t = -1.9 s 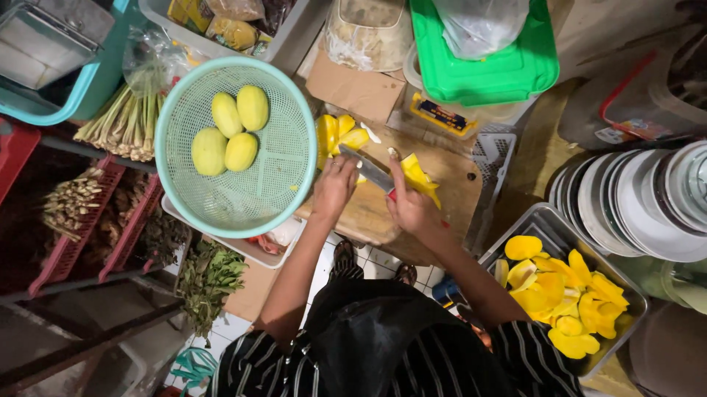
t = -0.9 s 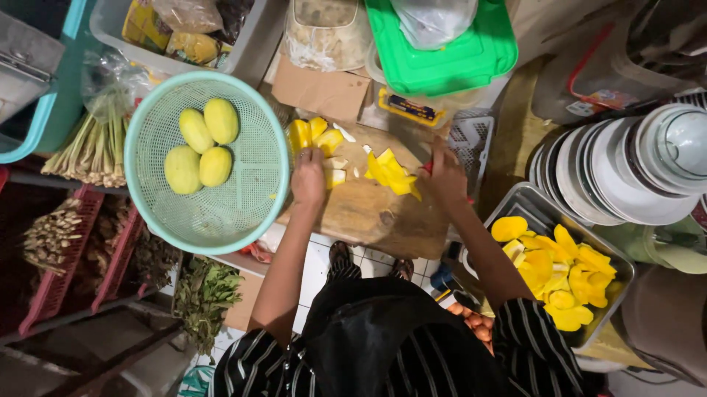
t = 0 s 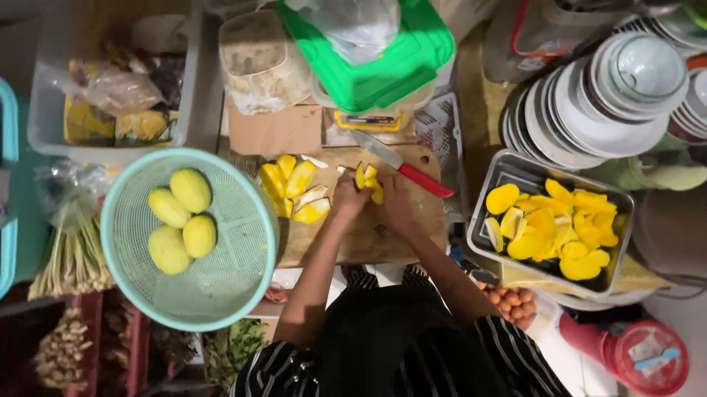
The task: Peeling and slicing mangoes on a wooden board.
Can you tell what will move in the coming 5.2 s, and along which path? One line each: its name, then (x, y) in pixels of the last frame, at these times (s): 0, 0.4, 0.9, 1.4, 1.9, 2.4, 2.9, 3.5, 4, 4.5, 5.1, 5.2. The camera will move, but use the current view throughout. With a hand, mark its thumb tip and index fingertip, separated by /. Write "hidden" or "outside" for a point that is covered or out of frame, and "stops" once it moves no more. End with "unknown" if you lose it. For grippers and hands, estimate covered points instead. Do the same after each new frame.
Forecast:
bunch of thin mango slices: (370, 182) (377, 177) (382, 184) (418, 184) (565, 208) hidden hidden hidden hidden hidden hidden hidden
peeled mango: (199, 236) (199, 236) (199, 236) (199, 236) (199, 236) (199, 236) (253, 192) (224, 228) (273, 260) (295, 253) (361, 208) (366, 207)
left hand: (373, 190)/(363, 179) (373, 185)/(366, 178) (354, 185)/(351, 186) (380, 189)/(377, 190) (546, 208)/(532, 201) (319, 217)/(315, 206) (266, 210)/(237, 190) (237, 235)/(199, 214) (236, 278)/(275, 225) (279, 260)/(274, 237) (382, 205)/(351, 194) (379, 200)/(352, 198)
right hand: (380, 199)/(381, 180) (370, 201)/(370, 171) (354, 199)/(361, 184) (393, 197)/(399, 182) (546, 212)/(552, 207) (449, 200)/(446, 202) (380, 219)/(381, 214) (403, 192)/(406, 191) (314, 258)/(303, 233) (287, 197)/(272, 190) (419, 188)/(421, 168) (421, 188)/(423, 168)

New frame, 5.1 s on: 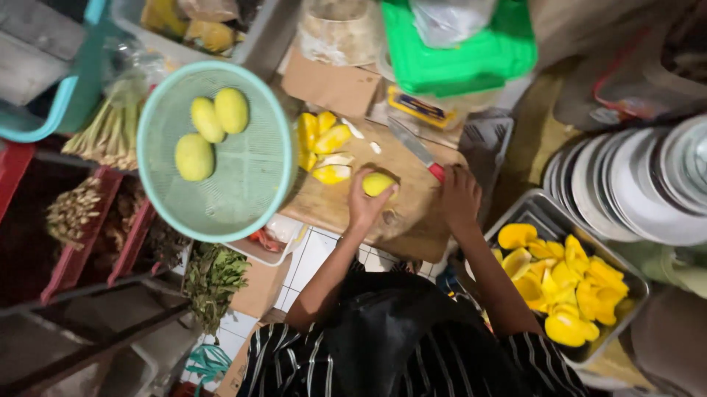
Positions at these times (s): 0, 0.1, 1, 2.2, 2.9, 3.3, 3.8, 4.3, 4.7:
red-handled kitchen knife: (426, 160) (430, 162) (405, 226) (396, 200) (421, 213) (432, 226) (418, 218) (425, 220) (413, 226)
peeled mango: (378, 184) (384, 185) (385, 198) (388, 196) (362, 198) (379, 196) (387, 203) (383, 199) (385, 192)
left hand: (399, 188)/(373, 167) (397, 182)/(373, 173) (378, 183)/(368, 188) (375, 188)/(365, 190) (364, 197)/(356, 186) (385, 214)/(368, 182) (393, 221)/(377, 186) (387, 211)/(374, 197) (384, 206)/(379, 196)
right hand: (439, 185)/(448, 166) (441, 186)/(449, 167) (413, 254)/(422, 253) (397, 220)/(406, 212) (426, 236)/(435, 221) (436, 254)/(446, 256) (420, 238)/(436, 238) (435, 240)/(452, 240) (424, 247)/(441, 248)

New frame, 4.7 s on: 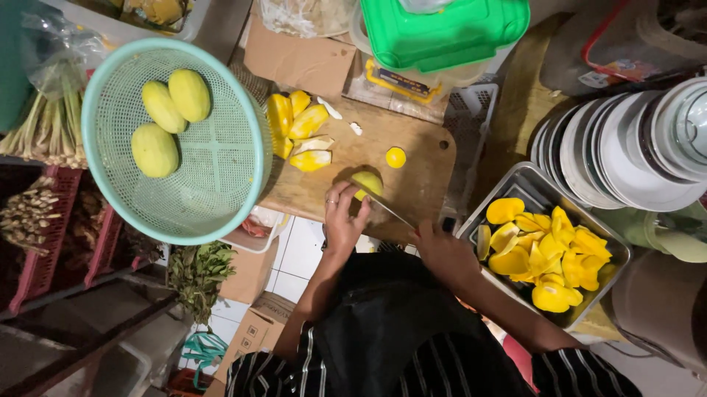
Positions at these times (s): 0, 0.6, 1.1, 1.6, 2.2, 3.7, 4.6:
red-handled kitchen knife: (399, 217) (379, 207) (372, 200) (375, 199) (381, 196) (372, 210) (394, 192)
peeled mango: (367, 185) (366, 188) (370, 187) (367, 188) (367, 189) (375, 187) (380, 195)
oval mango cheek slice: hidden hidden hidden hidden (372, 181) (394, 166) (394, 166)
left hand: (366, 198)/(361, 188) (371, 203)/(362, 192) (370, 203)/(360, 192) (371, 203)/(360, 193) (367, 203)/(357, 193) (368, 196)/(367, 188) (381, 210)/(363, 183)
right hand: (412, 237)/(430, 237) (408, 229)/(413, 219) (392, 217)/(398, 206) (386, 219)/(395, 205) (390, 212)/(399, 203) (383, 235)/(393, 224) (386, 217)/(402, 210)

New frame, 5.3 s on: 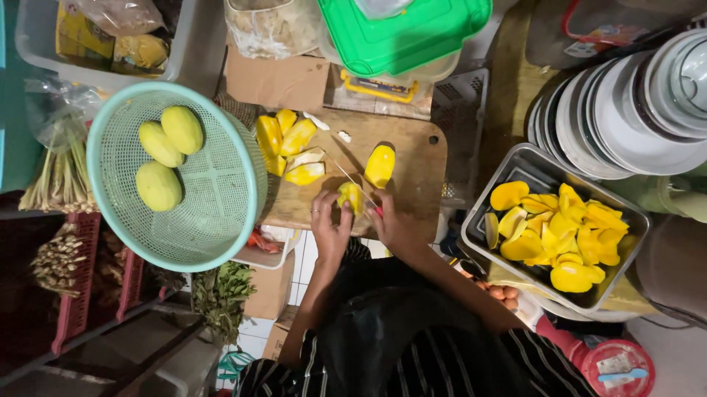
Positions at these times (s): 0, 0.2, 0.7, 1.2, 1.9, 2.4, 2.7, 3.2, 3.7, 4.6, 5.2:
red-handled kitchen knife: (366, 195) (376, 187) (383, 206) (395, 227) (378, 216) (383, 221) (381, 215) (371, 210) (373, 211) (383, 193) (387, 195)
left hand: (350, 204)/(341, 193) (357, 206)/(351, 188) (373, 213)/(357, 194) (369, 214)/(362, 200) (368, 215)/(360, 204) (365, 218)/(357, 200) (365, 217)/(357, 202) (364, 218)/(357, 203) (365, 217)/(356, 202) (348, 210)/(332, 198) (337, 189)/(338, 183)
right hand: (368, 212)/(373, 195) (376, 206)/(382, 187) (390, 227)/(397, 214) (409, 248)/(424, 250) (385, 230)/(399, 228) (390, 232)/(407, 236) (392, 227)/(399, 228) (382, 226)/(390, 224) (383, 227)/(392, 227) (390, 213)/(400, 204) (388, 215)/(397, 199)

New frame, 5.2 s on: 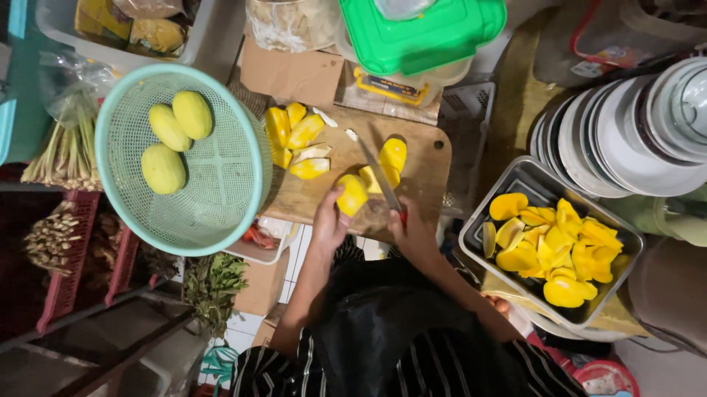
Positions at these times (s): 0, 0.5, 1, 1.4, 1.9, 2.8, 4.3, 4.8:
red-handled kitchen knife: (389, 195) (387, 184) (391, 176) (370, 217) (368, 220) (361, 221) (363, 196) (383, 219)
peeled mango: (351, 194) (357, 195) (372, 205) (356, 182) (354, 188) (354, 194) (360, 196) (355, 200)
left hand: (340, 186)/(341, 181) (320, 192)/(341, 178) (361, 190)/(380, 193) (337, 171)/(341, 174) (333, 177)/(336, 178) (342, 188)/(337, 189) (362, 202)/(352, 199) (352, 202)/(338, 192)
right hand: (389, 215)/(398, 200) (373, 204)/(379, 199) (390, 207)/(397, 173) (372, 235)/(386, 190) (378, 237)/(374, 205) (362, 235)/(363, 200) (374, 217)/(377, 189) (415, 255)/(397, 235)

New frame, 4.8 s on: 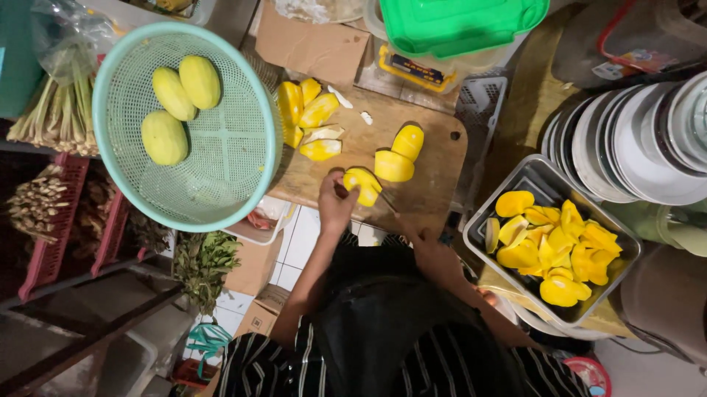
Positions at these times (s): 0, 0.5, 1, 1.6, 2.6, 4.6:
red-handled kitchen knife: (391, 206) (381, 206) (384, 203) (385, 205) (383, 193) (371, 181)
right hand: (421, 245)/(404, 223) (414, 235)/(380, 211) (413, 235)/(383, 212) (407, 227)/(386, 212) (397, 223)/(386, 197) (379, 211)/(371, 178)

